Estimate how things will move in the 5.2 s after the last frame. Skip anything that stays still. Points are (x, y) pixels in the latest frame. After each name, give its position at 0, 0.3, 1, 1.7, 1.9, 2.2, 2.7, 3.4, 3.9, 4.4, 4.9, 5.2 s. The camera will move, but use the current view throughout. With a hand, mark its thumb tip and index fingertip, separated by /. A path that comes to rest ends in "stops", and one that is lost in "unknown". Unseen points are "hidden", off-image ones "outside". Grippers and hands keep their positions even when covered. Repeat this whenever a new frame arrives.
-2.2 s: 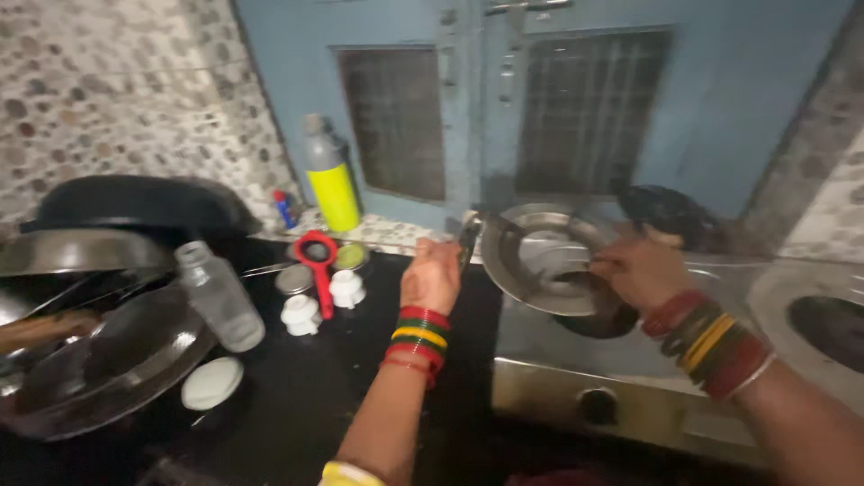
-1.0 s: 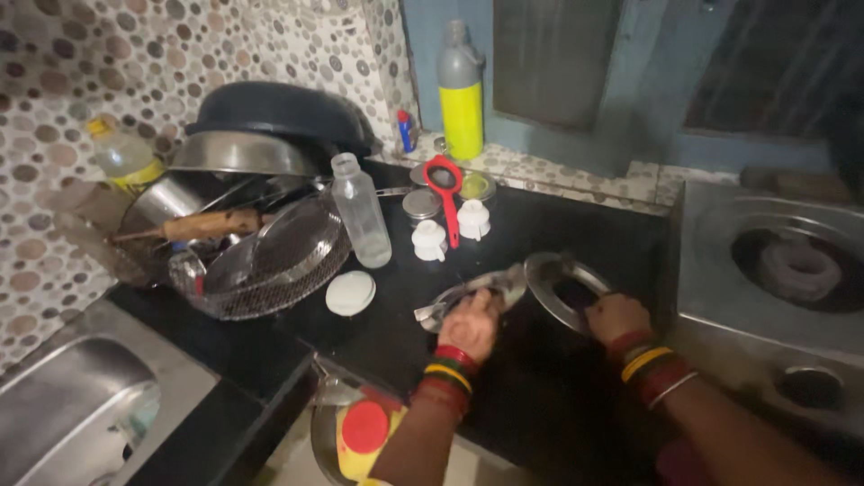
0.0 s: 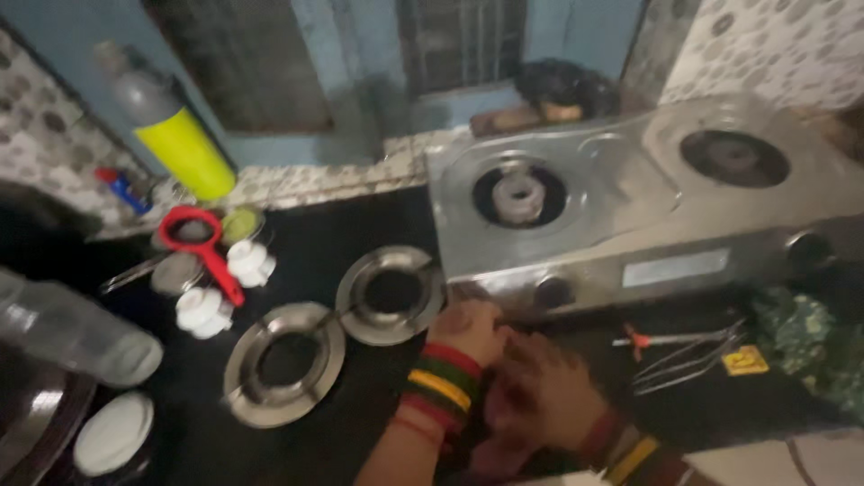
pink cloth: (506, 425) (528, 415) (782, 163) (543, 139) (480, 139) (431, 224) (632, 194) (625, 235) (775, 201) (583, 321) (552, 411) (552, 411)
green floral cloth: (806, 337) (806, 337) (806, 337) (806, 337) (806, 337) (806, 337) (806, 337) (806, 337) (806, 337) (806, 337) (806, 337) outside
left hand: (508, 327)/(495, 321) (543, 314)/(530, 305) (647, 227)/(636, 205) (636, 195)/(628, 177) (528, 202)/(517, 185) (440, 212)/(429, 194) (547, 188)/(545, 177) (606, 220)/(578, 199) (607, 230)/(595, 213) (581, 223)/(581, 213) (711, 283)/(700, 283) (847, 373)/(821, 366)
right hand: (510, 426)/(499, 368) (541, 420)/(521, 393) (766, 167)/(813, 144) (554, 139)/(551, 138) (479, 124)/(481, 143) (455, 233)/(429, 211) (651, 168)/(633, 168) (656, 231)/(630, 228) (761, 203)/(772, 189) (595, 306)/(580, 297) (694, 368)/(692, 335) (837, 398)/(856, 371)

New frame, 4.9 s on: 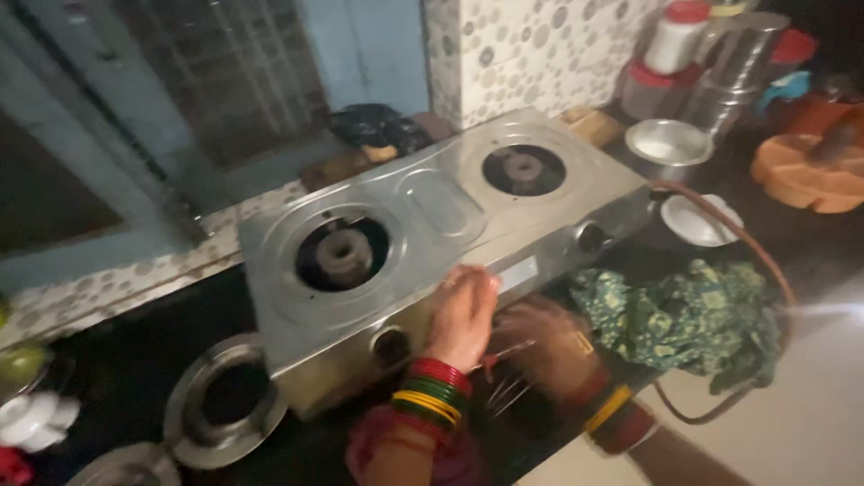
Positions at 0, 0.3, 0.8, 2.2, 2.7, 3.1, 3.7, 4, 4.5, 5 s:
green floral cloth: (661, 317) (687, 328) (687, 268) (441, 120) (572, 155) (423, 154) (219, 233) (346, 197) (397, 216) (250, 276)
left hand: (495, 286)/(494, 284) (615, 337)/(601, 333) (630, 304)/(597, 237) (475, 216)/(450, 187) (384, 237)/(356, 208) (325, 247)/(291, 224) (266, 242)/(249, 214) (279, 243)/(275, 221) (306, 256)/(306, 240) (213, 277)/(228, 268)
right hand: (516, 361)/(509, 330) (645, 345)/(655, 316) (734, 240)/(717, 226) (438, 157)/(431, 142) (577, 206)/(557, 181) (418, 173)/(433, 141) (255, 275)/(223, 260) (394, 228)/(359, 224) (428, 245)/(411, 236) (293, 312)/(265, 295)

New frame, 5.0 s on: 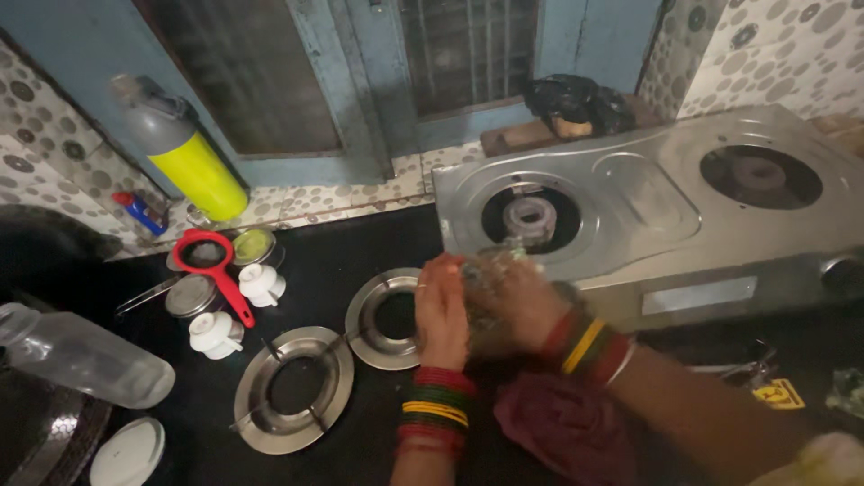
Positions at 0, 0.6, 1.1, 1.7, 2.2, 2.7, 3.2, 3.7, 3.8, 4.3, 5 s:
round steel burner pan support: (294, 387) (294, 387) (294, 387) (294, 387) (294, 387) (294, 387) (294, 387) (302, 383) (301, 385) outside outside
pink cloth: (560, 421) outside outside (599, 480) (599, 480) (599, 480) (599, 480) (599, 480) (599, 480) (599, 480) hidden
green floral cloth: (497, 286) (629, 389) outside outside outside (839, 438) (520, 420) (414, 474) outside outside outside
left hand: (450, 269)/(459, 260) outside/(652, 481) outside outside outside outside/(795, 474) (369, 392)/(365, 383) (271, 412)/(234, 428) (267, 405)/(243, 409) outside outside
right hand: (496, 320)/(473, 293) (657, 434)/(620, 419) outside outside outside outside (578, 391)/(538, 374) outside/(338, 477) outside outside outside

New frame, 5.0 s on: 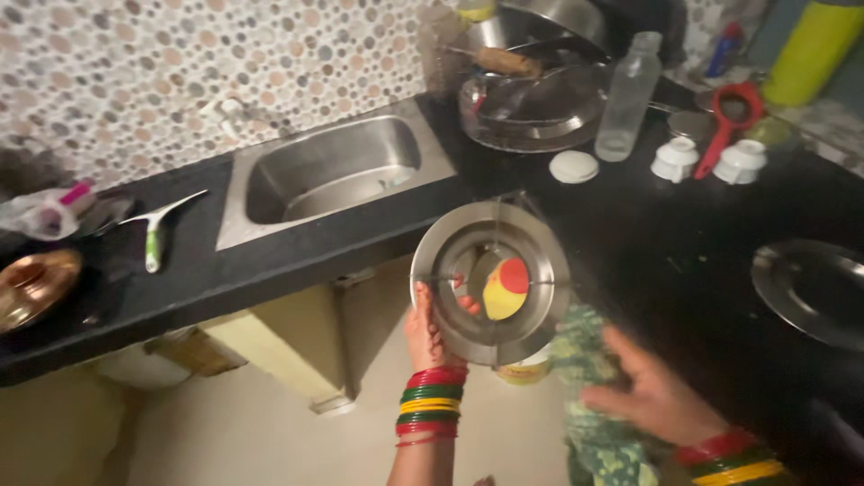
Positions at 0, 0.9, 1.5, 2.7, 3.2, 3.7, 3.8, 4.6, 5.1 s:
round steel burner pan support: (490, 282) (371, 257) (418, 224) (280, 279) (306, 269) (313, 276) (317, 275) (441, 245) outside
green floral cloth: (594, 398) (398, 403) (404, 386) (380, 395) (400, 371) (401, 393) (402, 391) (441, 415) outside
left hand: (416, 287)/(444, 280) (280, 284)/(321, 264) (311, 348)/(323, 318) (148, 267)/(216, 232) (216, 271)/(251, 248) (205, 268)/(250, 237) (212, 269)/(252, 240) (363, 253)/(412, 236) (718, 273)/(784, 280)
right hand: (590, 382)/(588, 318) (399, 372)/(423, 323) (450, 292)/(448, 283) (401, 302)/(414, 297) (380, 334)/(409, 285) (429, 303)/(446, 303) (438, 294)/(458, 301) (470, 373)/(495, 326) outside

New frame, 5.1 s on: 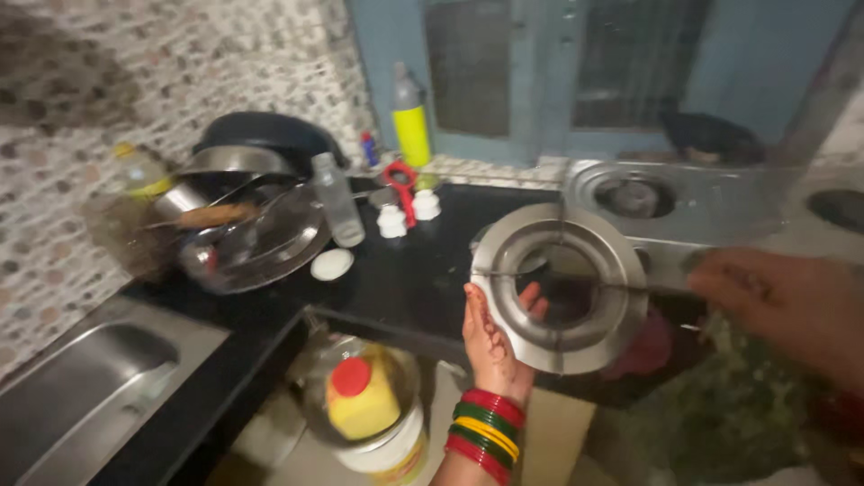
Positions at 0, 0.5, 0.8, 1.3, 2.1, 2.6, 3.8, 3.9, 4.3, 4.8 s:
round steel burner pan support: (558, 286) (640, 210) (631, 187) (633, 202) stops
round steel burner pan support: (479, 243) (479, 243) (479, 243) (479, 243) (479, 243) (518, 254) (615, 251) (616, 266) (483, 378) (383, 407)
green floral cloth: (729, 405) (750, 294) (724, 288) (714, 291) (713, 284) (605, 316) (733, 385) (723, 417) outside outside
left hand: (464, 290)/(491, 274) (557, 205)/(587, 203) (556, 187)/(574, 198) (546, 192)/(557, 198) (517, 218)/(513, 220) (501, 274)/(476, 273) (573, 285)/(581, 266) (581, 313)/(583, 273) (404, 363)/(447, 329) (334, 473)/(378, 381)
right hand: (692, 287)/(708, 276) (667, 225)/(674, 223) (658, 209)/(663, 208) (656, 213)/(662, 214) (666, 228)/(662, 217) (567, 283)/(568, 264) (632, 363)/(644, 319) (639, 378)/(650, 339) (620, 401)/(650, 409) (484, 481)/(503, 414)

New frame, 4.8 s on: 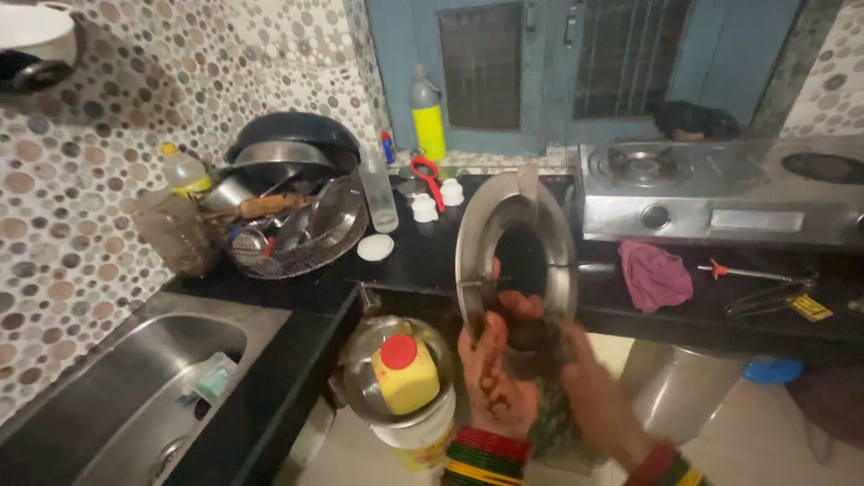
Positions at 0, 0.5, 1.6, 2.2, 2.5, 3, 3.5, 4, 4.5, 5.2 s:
round steel burner pan support: (516, 273) (495, 313) (592, 220) (765, 157) (851, 164) outside outside (849, 127) (844, 128) (824, 134)
green floral cloth: (560, 412) (613, 413) (666, 374) (752, 335) outside outside outside outside outside outside
left hand: (491, 318)/(492, 271) (415, 300)/(460, 270) (505, 235)/(551, 210) (666, 191)/(703, 173) (724, 188)/(756, 178) (811, 158)/(836, 154) (834, 132)/(840, 156) (803, 153)/(792, 157) (803, 159)/(794, 162) outside
right hand: (561, 369)/(567, 319) (614, 324)/(635, 325) (660, 299)/(675, 271) (733, 294)/(736, 253) outside outside outside (859, 157)/outside (855, 159)/(857, 161) outside

